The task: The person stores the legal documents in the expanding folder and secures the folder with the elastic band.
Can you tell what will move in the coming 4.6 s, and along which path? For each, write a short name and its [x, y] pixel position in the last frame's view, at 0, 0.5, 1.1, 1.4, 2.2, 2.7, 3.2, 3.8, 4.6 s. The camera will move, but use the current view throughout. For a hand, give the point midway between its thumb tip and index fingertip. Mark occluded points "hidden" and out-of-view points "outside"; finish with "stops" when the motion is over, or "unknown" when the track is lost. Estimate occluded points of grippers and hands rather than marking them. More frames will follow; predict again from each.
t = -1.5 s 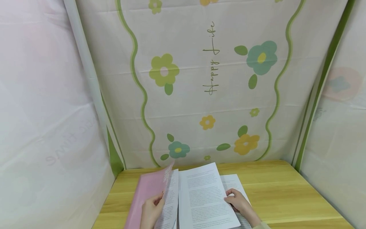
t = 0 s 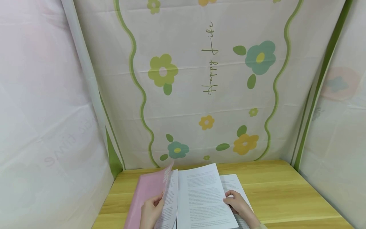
white printed document: [203, 200] [204, 198] [204, 201] [203, 201] [206, 202] [209, 201] [206, 201] [199, 200] [194, 200]
right hand: [225, 201] [225, 201] [225, 203] [225, 203] [228, 205] [231, 205] [228, 205] [221, 204] [215, 203]

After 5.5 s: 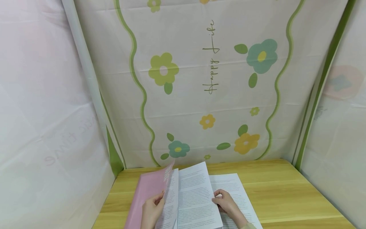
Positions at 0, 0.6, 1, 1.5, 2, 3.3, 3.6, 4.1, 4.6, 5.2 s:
white printed document: [193, 198] [192, 199] [190, 199] [189, 200] [188, 200] [186, 200] [186, 200] [185, 200] stops
right hand: [213, 201] [211, 201] [208, 201] [205, 200] [204, 201] [197, 203] [196, 204] [193, 204] [190, 205] [188, 204]

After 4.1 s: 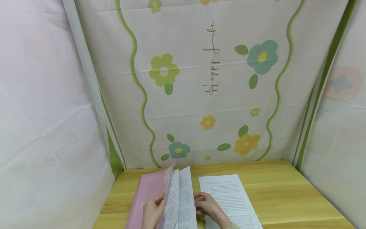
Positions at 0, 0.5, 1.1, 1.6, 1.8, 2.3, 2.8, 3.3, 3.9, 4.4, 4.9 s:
right hand: [193, 205] [191, 206] [189, 205] [186, 205] [185, 206] [183, 207] [182, 208] [179, 208] [178, 206] [187, 204] [200, 203]

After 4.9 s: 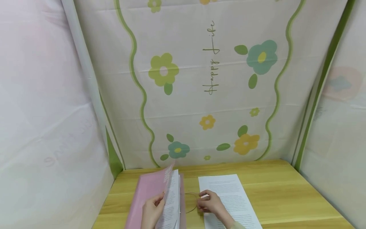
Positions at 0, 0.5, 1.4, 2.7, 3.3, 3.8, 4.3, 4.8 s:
right hand: [199, 202] [217, 200] [242, 201] [245, 207] [248, 208] [247, 206] [249, 204] [250, 202]

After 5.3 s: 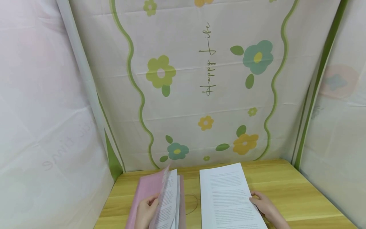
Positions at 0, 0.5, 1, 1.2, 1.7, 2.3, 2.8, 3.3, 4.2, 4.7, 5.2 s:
white printed document: [228, 198] [217, 200] [211, 198] [209, 197] [206, 198] [202, 199] [201, 199] [201, 199] [194, 200] [192, 200] [193, 197]
right hand: [250, 200] [238, 202] [231, 199] [229, 198] [225, 199] [222, 198] [221, 197] [221, 197] [214, 199] [212, 197] [212, 194]

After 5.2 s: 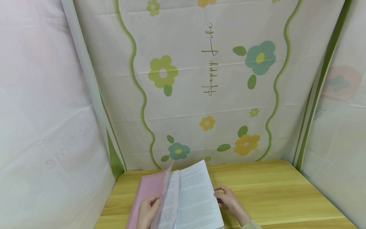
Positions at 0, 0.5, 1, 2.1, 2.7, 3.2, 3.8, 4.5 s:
white printed document: [194, 197] [191, 199] [188, 200] [183, 201] [180, 201] [179, 201] [179, 201] hidden
right hand: [213, 194] [207, 196] [201, 198] [187, 203] [182, 205] [178, 207] [176, 206] [182, 206]

